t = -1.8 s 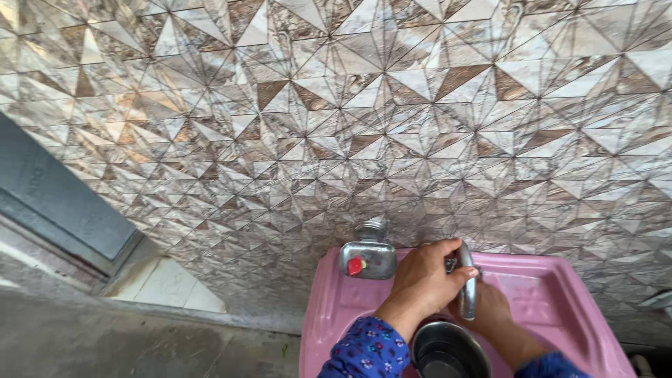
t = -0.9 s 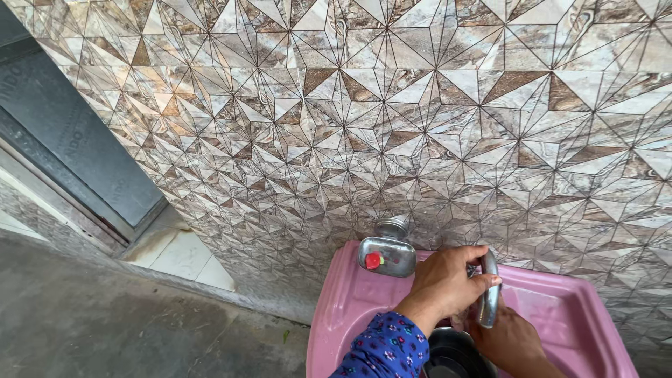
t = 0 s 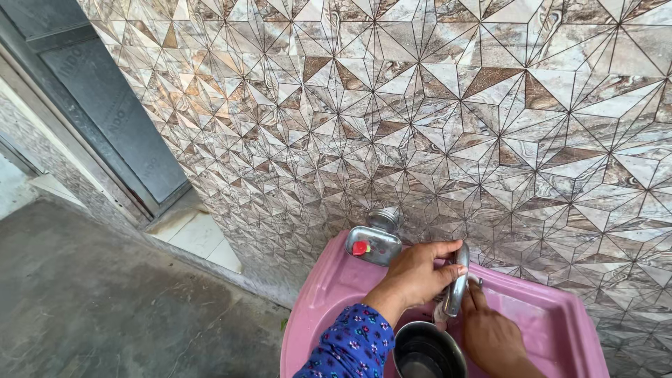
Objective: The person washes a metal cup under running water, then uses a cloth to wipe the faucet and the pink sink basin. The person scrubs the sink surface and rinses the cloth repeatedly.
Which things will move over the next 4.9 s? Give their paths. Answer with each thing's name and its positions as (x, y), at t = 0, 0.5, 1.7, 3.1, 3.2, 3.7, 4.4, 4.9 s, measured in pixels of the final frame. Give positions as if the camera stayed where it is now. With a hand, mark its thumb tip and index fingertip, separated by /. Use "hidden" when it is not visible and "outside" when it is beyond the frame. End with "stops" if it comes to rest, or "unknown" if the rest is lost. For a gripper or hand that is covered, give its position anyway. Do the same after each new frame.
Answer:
small white cloth: (441, 313) (468, 319) (479, 310) (443, 246) (453, 251) (432, 259) (433, 268) (444, 287)
left hand: (466, 272)/(460, 244) (471, 276)/(464, 249) (471, 275)/(464, 247) (450, 251)/(440, 232) (460, 252)/(462, 236) (444, 272)/(422, 247) (433, 288)/(423, 260) (436, 309)/(434, 282)
right hand: (468, 323)/(468, 285) (493, 335)/(479, 304) (488, 310)/(493, 299) (506, 237)/(497, 241) (505, 229)/(488, 235) (496, 232)/(482, 239) (507, 246)/(497, 249) (500, 249)/(491, 252)

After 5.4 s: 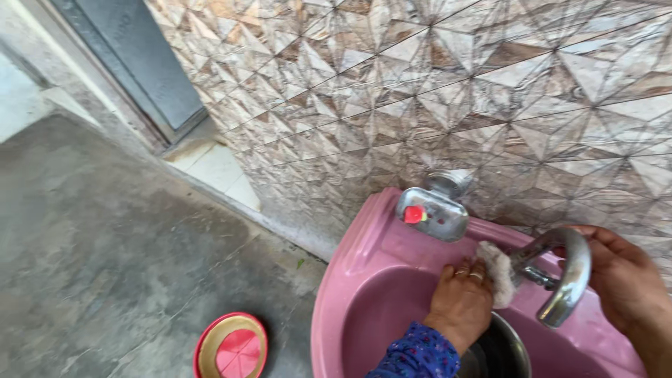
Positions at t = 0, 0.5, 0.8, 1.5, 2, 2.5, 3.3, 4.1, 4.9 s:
small white cloth: (497, 273) (501, 274) (497, 272) (490, 270) (488, 269) (490, 274) (488, 278) (506, 328) (448, 251)
left hand: (486, 293)/(486, 275) (489, 294)/(488, 283) (486, 294)/(484, 282) (476, 298)/(475, 289) (473, 301)/(473, 290) (474, 304)/(475, 289) (468, 306)/(471, 291) (500, 302)/(499, 287) (392, 270)/(392, 269)
right hand: (584, 235)/(564, 230) (589, 241)/(573, 239) (591, 249)/(568, 236) (600, 276)/(580, 254) (586, 267)/(575, 248) (581, 276)/(571, 260) (588, 295)/(589, 280) (502, 328)/(502, 295) (452, 279)/(461, 247)

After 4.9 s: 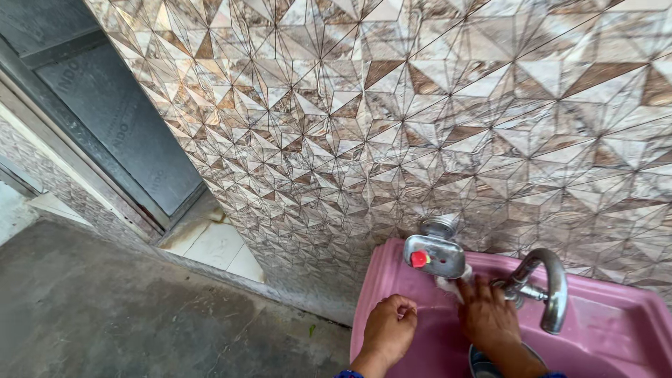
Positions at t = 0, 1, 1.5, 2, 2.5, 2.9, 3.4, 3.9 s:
small white cloth: (453, 283) (417, 265) (402, 257) (401, 265) (399, 268) stops
left hand: (412, 310)/(411, 310) (390, 290)/(395, 289) (382, 306)/(381, 271) (379, 312)/(379, 273) (377, 306)/(378, 271) (370, 296)/(378, 272) (386, 305)/(378, 283) (396, 291)/(387, 270)
right hand: (463, 308)/(463, 278) (407, 288)/(415, 285) (403, 290)/(411, 287) (410, 294)/(416, 280) (413, 294)/(422, 285) (407, 296)/(406, 282) (431, 283)/(420, 256) (430, 258)/(427, 254)

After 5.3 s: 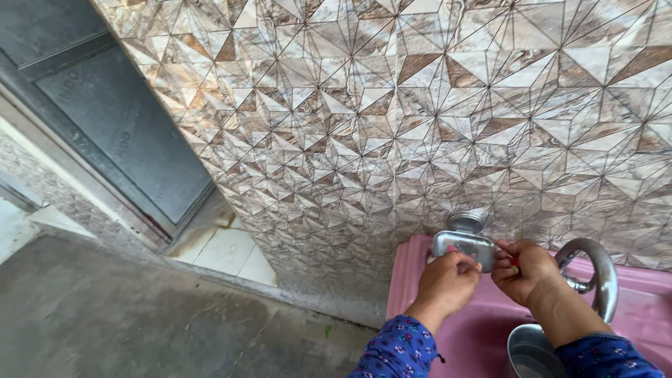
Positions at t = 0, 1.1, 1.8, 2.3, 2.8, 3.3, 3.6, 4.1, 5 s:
red and green soap pieces: (511, 268) (495, 283) (488, 284) (477, 282) (478, 285) (484, 286) (489, 294) (508, 311) (605, 308)
left hand: (478, 268)/(472, 268) (475, 270)/(472, 274) (480, 274)/(480, 273) (465, 271)/(475, 264) (469, 269)/(475, 268) (484, 280)/(485, 272) (486, 288)/(491, 280) (503, 298)/(510, 291) (538, 302)/(540, 296)
right hand: (507, 243)/(504, 244) (512, 261)/(490, 262) (493, 283)/(480, 267) (500, 294)/(478, 270) (500, 300)/(493, 259) (493, 292)/(489, 290) (500, 302)/(492, 298) (515, 307)/(511, 308) (607, 303)/(605, 304)

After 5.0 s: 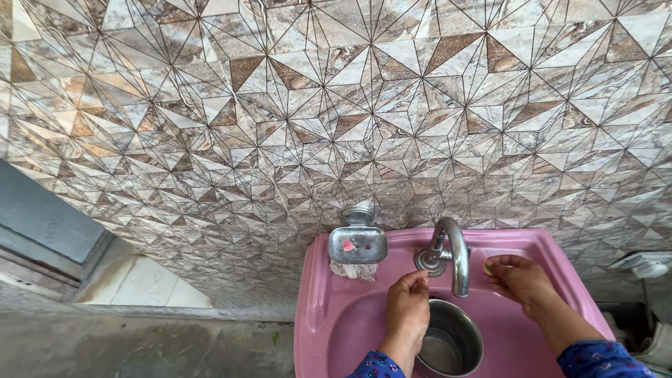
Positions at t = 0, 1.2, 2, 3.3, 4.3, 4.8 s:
small white cloth: (354, 270) (354, 270) hidden (344, 269) (340, 274) (350, 281)
left hand: (426, 281)/(429, 275) (321, 294)/(316, 278) (327, 289)/(312, 272) (325, 293)/(312, 273) (315, 291)/(313, 279) (324, 290)/(313, 274)
right hand: (489, 264)/(489, 264) (400, 320)/(380, 300) (393, 277)/(390, 264) (354, 283)/(354, 270) (346, 284)/(347, 278) (348, 303)/(348, 293)

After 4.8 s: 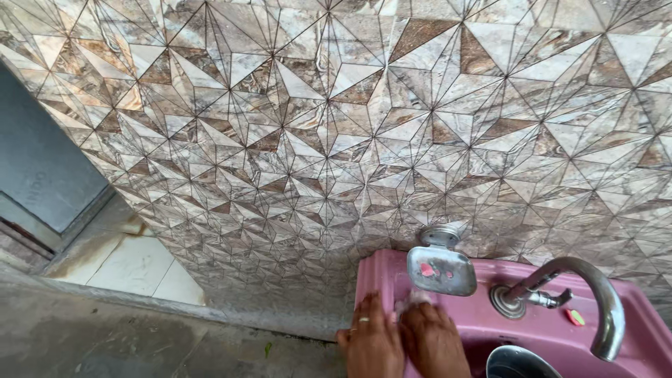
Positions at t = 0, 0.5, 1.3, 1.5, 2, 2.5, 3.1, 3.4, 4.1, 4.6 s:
small white cloth: (413, 302) (492, 279) (488, 310) (508, 315) (478, 290) (403, 273) (382, 253) (379, 261) (375, 256) (366, 264)
left hand: (388, 309)/(372, 288) (393, 309)/(375, 284) (393, 308)/(377, 284) (392, 307)/(375, 284) (391, 309)/(375, 284) (384, 307)/(371, 287) (381, 303)/(369, 287) (378, 301)/(359, 283) (377, 311)/(355, 289) (332, 309)/(341, 286)
right hand: (405, 327)/(405, 315) (465, 303)/(477, 286) (509, 338)/(487, 316) (516, 331)/(508, 320) (461, 313)/(469, 293) (403, 292)/(406, 277) (385, 268)/(385, 255) (376, 289)/(373, 271) (372, 280)/(372, 268) (357, 289)/(362, 274)

